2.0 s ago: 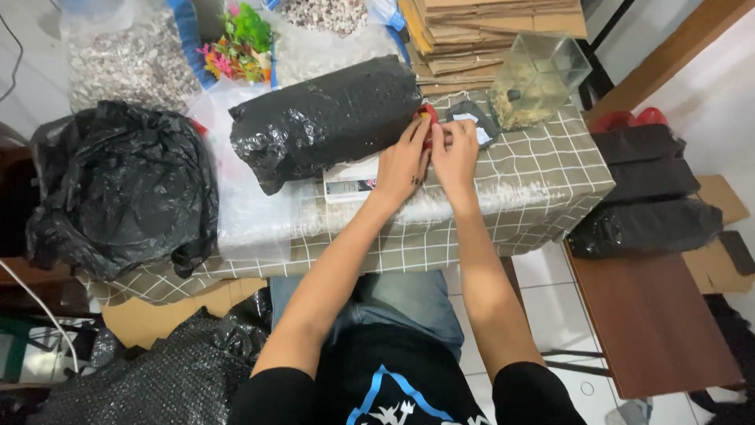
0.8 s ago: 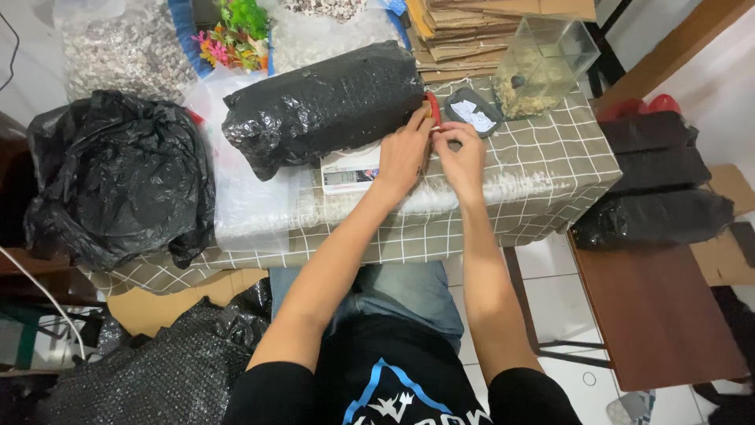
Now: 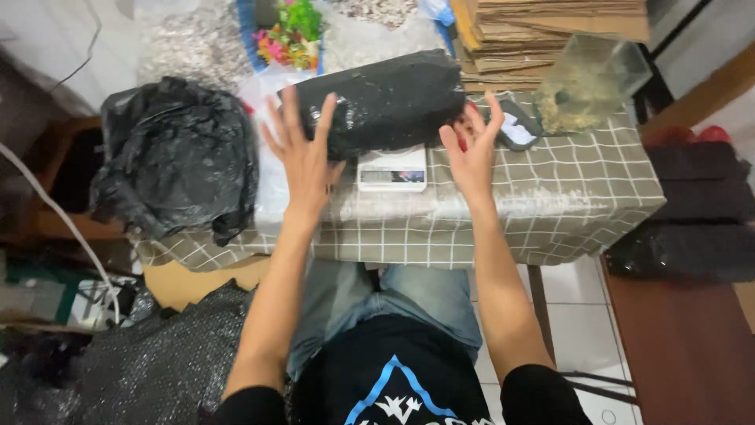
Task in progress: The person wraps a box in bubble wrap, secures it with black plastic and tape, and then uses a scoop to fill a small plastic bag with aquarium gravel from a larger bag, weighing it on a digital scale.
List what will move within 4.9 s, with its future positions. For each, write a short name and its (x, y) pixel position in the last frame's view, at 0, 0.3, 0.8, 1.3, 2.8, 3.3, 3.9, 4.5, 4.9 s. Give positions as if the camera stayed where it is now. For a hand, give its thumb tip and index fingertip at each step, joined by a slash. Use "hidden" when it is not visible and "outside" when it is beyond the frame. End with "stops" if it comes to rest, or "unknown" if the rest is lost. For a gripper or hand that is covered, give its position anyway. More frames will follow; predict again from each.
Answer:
box wrapped in black plastic: (373, 105) (375, 109) (369, 105) (369, 107) (366, 115) (367, 117) (368, 117) (362, 112) (356, 104)
left hand: (340, 165)/(331, 94) (349, 165)/(375, 95) (344, 148)/(358, 90) (344, 147)/(366, 91) (364, 137)/(363, 133) (366, 140)/(365, 135) (372, 144)/(375, 130) (358, 139)/(357, 101) (362, 143)/(362, 99)
right hand: (445, 127)/(494, 96) (423, 113)/(485, 82) (375, 153)/(392, 96) (423, 139)/(406, 89) (389, 135)/(391, 126) (374, 138)/(374, 138) (378, 143)/(375, 143) (392, 159)/(401, 155) (489, 127)/(489, 124)

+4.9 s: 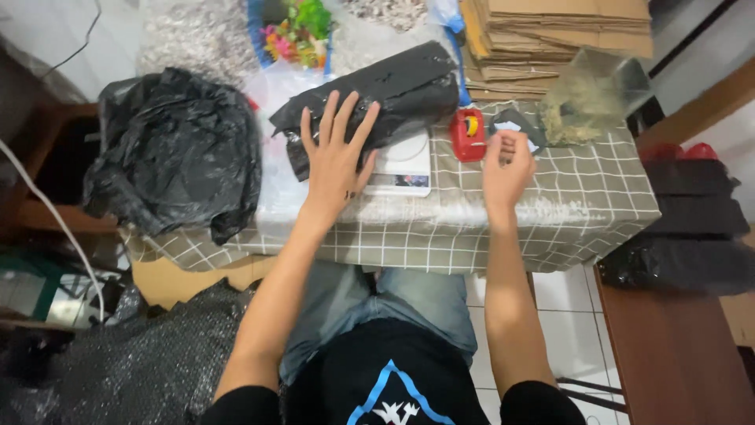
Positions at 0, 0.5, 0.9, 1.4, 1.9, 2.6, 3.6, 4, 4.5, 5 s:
box wrapped in black plastic: (366, 107) (365, 111) (365, 111) (365, 111) (365, 111) (365, 111) (375, 119) (356, 142) (357, 150) (348, 162)
left hand: (372, 147)/(378, 104) (468, 165)/(488, 125) (473, 135)/(484, 122) (466, 130)/(473, 126) (469, 129)/(474, 126) (457, 144)/(481, 109) (365, 165)/(321, 96) (341, 212)/(300, 130) (330, 178)/(342, 161) (341, 176)/(358, 168)
right hand: (498, 137)/(498, 135) (481, 141)/(483, 139) (479, 141)/(482, 143) (482, 143)/(481, 143) (486, 141)/(482, 147) (480, 163)/(479, 167) (417, 174)/(473, 118) (387, 184)/(431, 118) (417, 172)/(440, 110) (381, 160)/(421, 95)

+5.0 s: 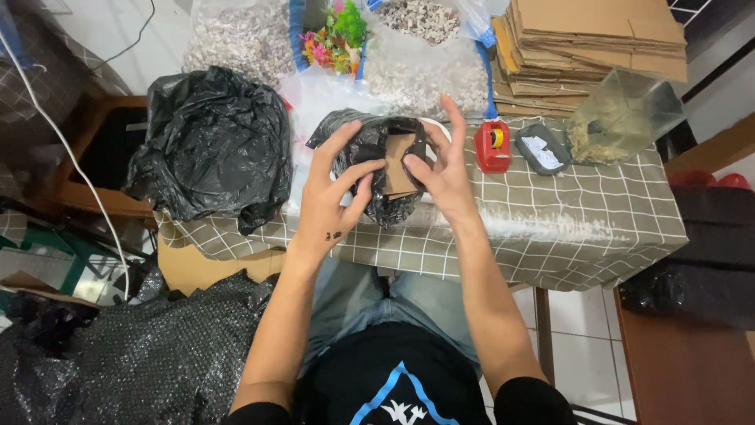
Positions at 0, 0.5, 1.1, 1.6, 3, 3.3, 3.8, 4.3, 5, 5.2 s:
box wrapped in black plastic: (373, 159) (365, 151) (365, 145) (366, 140) (361, 130) (362, 126) (363, 120) (370, 118) stops
left hand: (367, 170)/(385, 162) (371, 172)/(366, 152) (342, 183)/(335, 145) (356, 170)/(336, 134) (370, 208)/(366, 136) (359, 179)/(361, 134) (368, 164)/(374, 135) (384, 144)/(376, 120) (382, 137)/(383, 130) (378, 152)/(380, 130)
right hand: (405, 158)/(448, 98) (389, 157)/(439, 97) (383, 175)/(442, 119) (374, 170)/(434, 115) (374, 124)/(420, 62) (372, 130)/(418, 62) (371, 128)/(420, 69) (386, 139)/(441, 89) (390, 127)/(445, 84) (389, 126)/(436, 83)

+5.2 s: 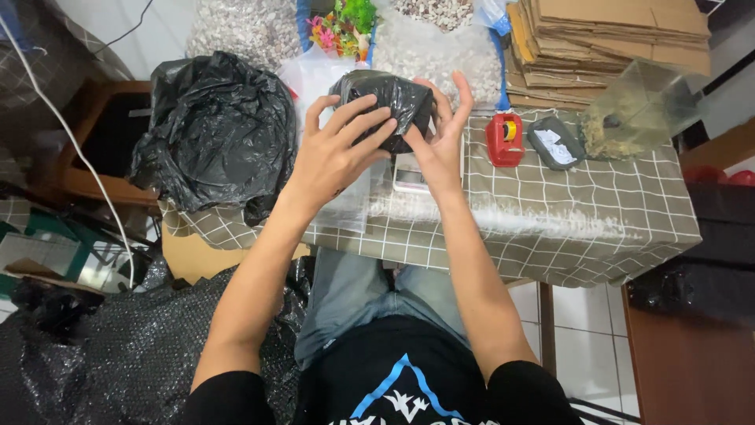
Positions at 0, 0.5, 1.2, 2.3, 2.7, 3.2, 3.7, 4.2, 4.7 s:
box wrapped in black plastic: (381, 109) (383, 109) (385, 109) (382, 110) (378, 131) (385, 108) (431, 110) (558, 130) (695, 204)
left hand: (391, 147)/(394, 124) (394, 147)/(397, 135) (398, 146)/(389, 115) (395, 154)/(387, 124) (405, 199)/(362, 131) (370, 158)/(339, 124) (372, 142)/(405, 137) (474, 151)/(484, 126) (620, 190)/(637, 167)
right hand: (402, 120)/(454, 76) (404, 140)/(403, 136) (403, 138)/(397, 138) (411, 154)/(428, 135) (436, 136)/(423, 120) (443, 162)/(423, 141) (507, 161)/(486, 122) (584, 167)/(612, 149) (706, 231)/(745, 230)

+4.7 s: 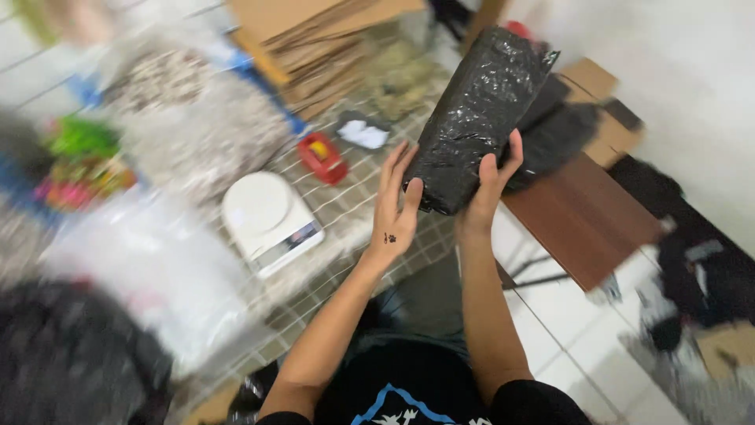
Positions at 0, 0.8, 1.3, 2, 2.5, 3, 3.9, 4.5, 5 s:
box wrapped in black plastic: (479, 119) (590, 173) (588, 169) (565, 183) stops
small clear plastic bag: hidden hidden hidden hidden hidden (165, 254) (209, 191) (184, 195) (184, 205)
left hand: (416, 177)/(416, 144) (557, 189)/(555, 169) (544, 199)/(559, 175) (373, 162)/(384, 153) (188, 260)/(175, 250) (136, 292)/(133, 278) (205, 252)/(202, 250) (227, 230)/(226, 230) (233, 236)/(236, 233)
right hand: (492, 155)/(514, 132) (603, 183)/(602, 192) (587, 178)/(609, 182) (429, 151)/(422, 147) (232, 239)/(221, 237) (200, 293)/(192, 274) (247, 204)/(233, 192) (241, 212)/(237, 186) (247, 220)/(241, 214)

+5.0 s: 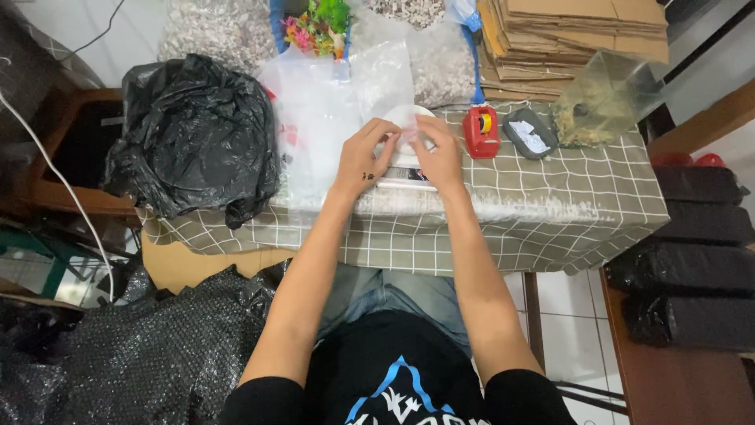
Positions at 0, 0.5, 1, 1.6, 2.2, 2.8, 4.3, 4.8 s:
small clear plastic bag: (385, 90) (411, 92) (391, 79) (381, 79) (362, 98) (358, 104) (383, 115) (384, 131)
left hand: (399, 135)/(403, 134) (395, 134)/(401, 128) (370, 121)/(377, 112) (346, 115)/(353, 106) (357, 123)/(364, 111) (371, 131)/(373, 119) (360, 123)/(362, 118) (375, 140)/(378, 118)
right hand: (407, 137)/(408, 129) (410, 136)/(421, 129) (391, 120)/(387, 118) (374, 135)/(365, 133) (382, 126)/(378, 127) (401, 121)/(401, 117) (375, 138)/(385, 127) (395, 121)/(390, 116)

